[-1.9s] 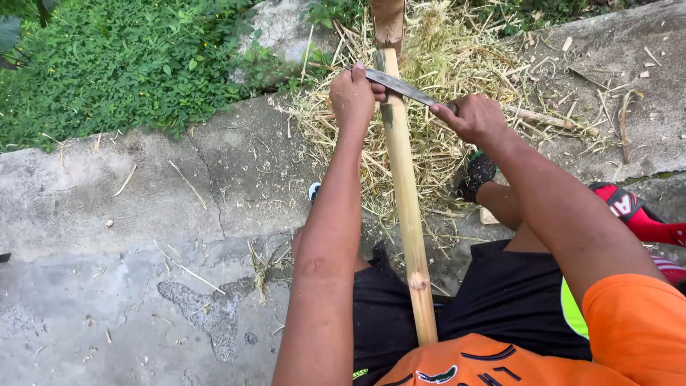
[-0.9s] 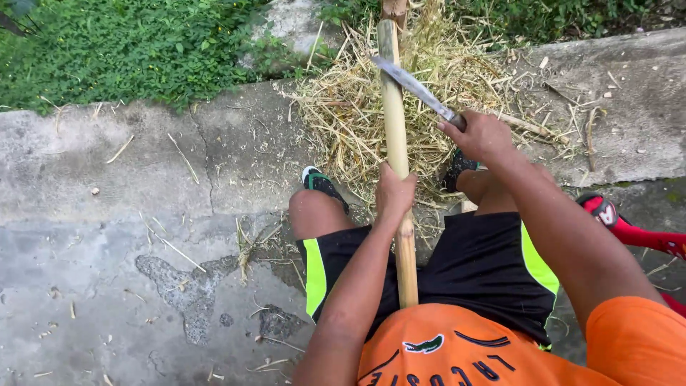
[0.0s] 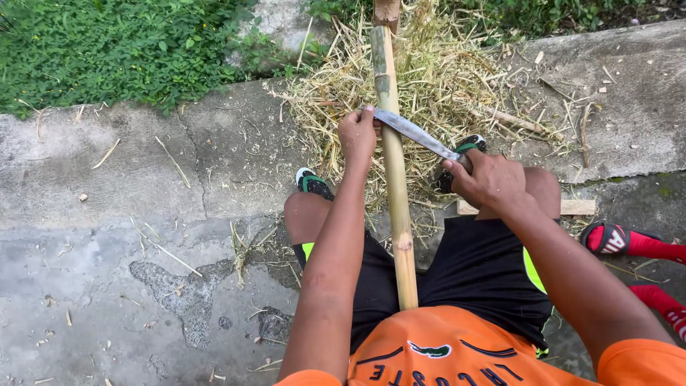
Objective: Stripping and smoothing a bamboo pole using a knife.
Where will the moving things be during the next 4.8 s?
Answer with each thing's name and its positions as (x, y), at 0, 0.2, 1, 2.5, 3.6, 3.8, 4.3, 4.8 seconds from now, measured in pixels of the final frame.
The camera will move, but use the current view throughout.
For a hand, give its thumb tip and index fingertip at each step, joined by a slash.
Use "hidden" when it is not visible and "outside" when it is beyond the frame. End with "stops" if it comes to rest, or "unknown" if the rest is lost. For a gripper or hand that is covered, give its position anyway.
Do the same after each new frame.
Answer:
metal knife with curved blade: (426, 139) (426, 126) (421, 103) (422, 125) (415, 128) (431, 142) (431, 115) (424, 104)
left hand: (369, 108)/(377, 115) (367, 97)/(378, 106) (356, 78)/(366, 81) (368, 104)/(377, 109) (410, 142)/(391, 136) (396, 124)/(392, 125) (366, 92)/(376, 107) (366, 80)/(376, 88)
right hand: (445, 163)/(469, 164) (446, 145)/(473, 159) (442, 116)/(477, 132) (444, 145)/(468, 152) (436, 149)/(462, 162) (453, 160)/(479, 172) (454, 135)/(482, 149) (446, 121)/(474, 137)

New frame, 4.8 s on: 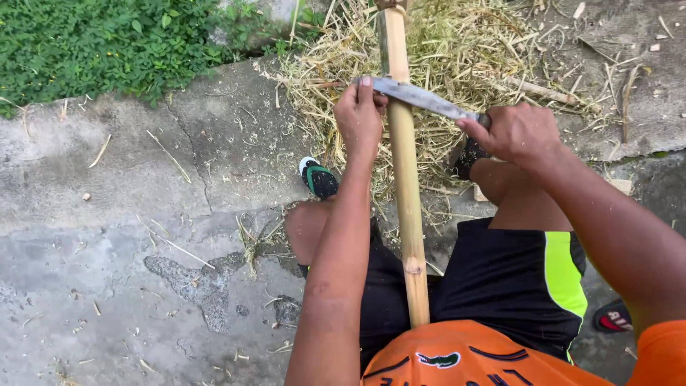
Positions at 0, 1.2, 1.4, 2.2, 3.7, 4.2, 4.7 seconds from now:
metal knife with curved blade: (434, 103) (418, 64) (408, 22) (437, 123) (426, 100) (421, 56) (404, 8)
left hand: (365, 76)/(378, 85) (344, 45)/(359, 50) outside/(349, 0) (392, 116)/(380, 121) (359, 81)/(371, 83) (348, 37)/(364, 46) (361, 11)/(365, 24)
right hand: (460, 123)/(493, 136) (441, 88)/(478, 101) (431, 44)/(467, 65) (462, 144)/(494, 154) (462, 109)/(507, 123) (452, 78)/(502, 94) (427, 34)/(466, 67)

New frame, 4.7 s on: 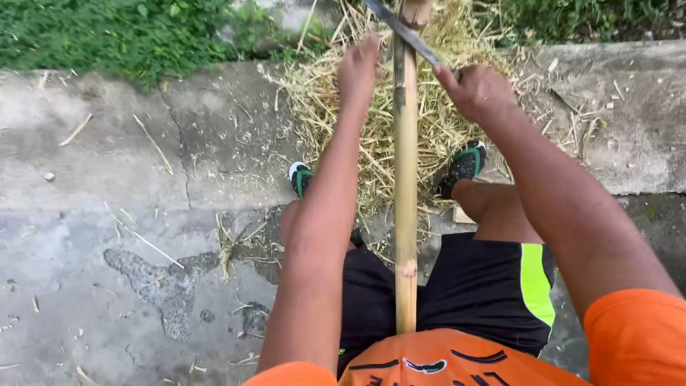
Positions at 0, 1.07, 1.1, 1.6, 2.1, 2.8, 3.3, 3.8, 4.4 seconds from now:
metal knife with curved blade: (415, 42) (433, 105) (433, 104) (425, 102) (423, 119) (423, 122) (412, 67) (418, 30) (444, 119)
left hand: (375, 38)/(374, 51) (383, 79)/(393, 93) (383, 73)/(392, 86) (372, 66)/(382, 81) (375, 90)/(382, 97) (369, 77)/(378, 90) (361, 40)/(372, 60) (371, 11)/(376, 20) (421, 175)/(405, 171)
right hand: (434, 67)/(462, 101) (455, 131)/(485, 150) (454, 125)/(485, 145) (442, 122)/(475, 142) (446, 135)/(475, 156) (440, 135)/(472, 154) (434, 93)/(466, 117) (435, 62)/(459, 88) (463, 134)/(479, 140)

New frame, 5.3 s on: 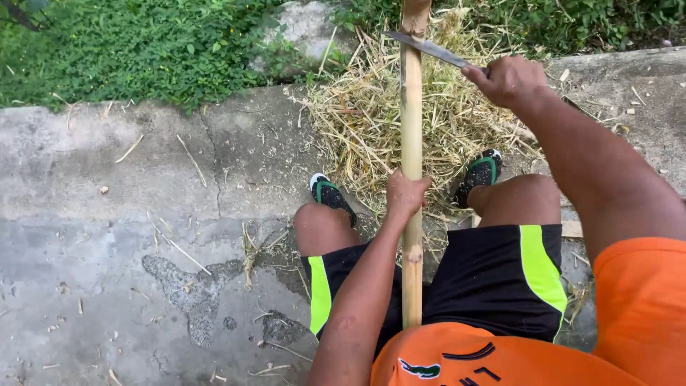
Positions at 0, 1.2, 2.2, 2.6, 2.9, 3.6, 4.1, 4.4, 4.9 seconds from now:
metal knife with curved blade: (444, 55) (457, 98) (423, 141) (439, 130) (447, 180) (431, 109) (430, 112) (432, 134) (403, 70)
left hand: (430, 181)/(415, 177) (430, 183)/(418, 185) (428, 186)/(404, 189) (393, 112)/(396, 125) (394, 151)/(405, 160) (373, 81)/(389, 93) (377, 83)/(390, 96) (374, 123)/(392, 131) (345, 44)/(359, 53)
right hand: (464, 76)/(492, 101) (472, 139)/(507, 139) (443, 151)/(477, 148) (460, 151)/(489, 163) (471, 196)/(502, 205) (453, 124)/(493, 144) (451, 129)/(487, 146) (458, 150)/(492, 160) (419, 88)/(454, 104)

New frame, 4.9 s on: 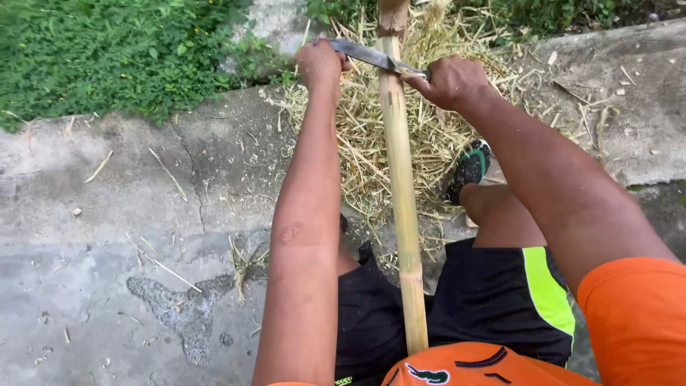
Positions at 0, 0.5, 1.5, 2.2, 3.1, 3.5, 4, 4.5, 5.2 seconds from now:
metal knife with curved blade: (385, 61) (366, 32) (422, 128) (416, 98) (448, 136) (458, 135) (452, 126) (443, 107) (438, 106)
left hand: (320, 36)/(336, 45) (301, 2)/(320, 25) (362, 102)/(378, 117) (362, 72)/(377, 85) (391, 126)/(404, 124) (400, 117)/(407, 130) (391, 117)/(402, 122) (378, 102)/(395, 112) (375, 95)/(390, 107)
right hand: (403, 79)/(441, 93) (387, 52)/(421, 70) (447, 149)/(482, 161) (438, 110)/(467, 126) (472, 161)/(508, 166) (481, 157)/(524, 157) (478, 147)/(523, 153) (469, 124)/(519, 140) (470, 123)/(517, 134)

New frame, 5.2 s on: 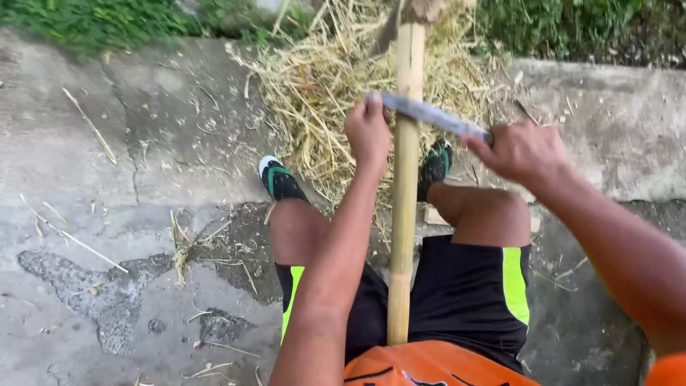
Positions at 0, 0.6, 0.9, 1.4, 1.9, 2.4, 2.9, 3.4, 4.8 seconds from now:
metal knife with curved blade: (437, 118) (430, 61) (433, 30) (445, 69) (438, 51) (413, 58) (411, 96) (367, 200) hidden
bamboo pole: (404, 184) (404, 184) (404, 184) (402, 182) (395, 187) (386, 186) (355, 235) (366, 259) (370, 279)
left hand: (375, 94)/(389, 110) (360, 40)/(373, 52) outside/(380, 8) (416, 200)/(393, 189) (406, 198)/(380, 186) (401, 200)/(374, 180) (360, 237)/(344, 214) (364, 275)/(356, 255) (351, 279)/(364, 269)
right hand: (466, 141)/(503, 158) (457, 84)/(500, 107) (450, 55)/(483, 84) (468, 92)/(509, 115) (456, 77)/(487, 106) (433, 85)/(458, 114) (424, 119)/(433, 148) (404, 194)/(415, 193) (452, 154)/(443, 171)

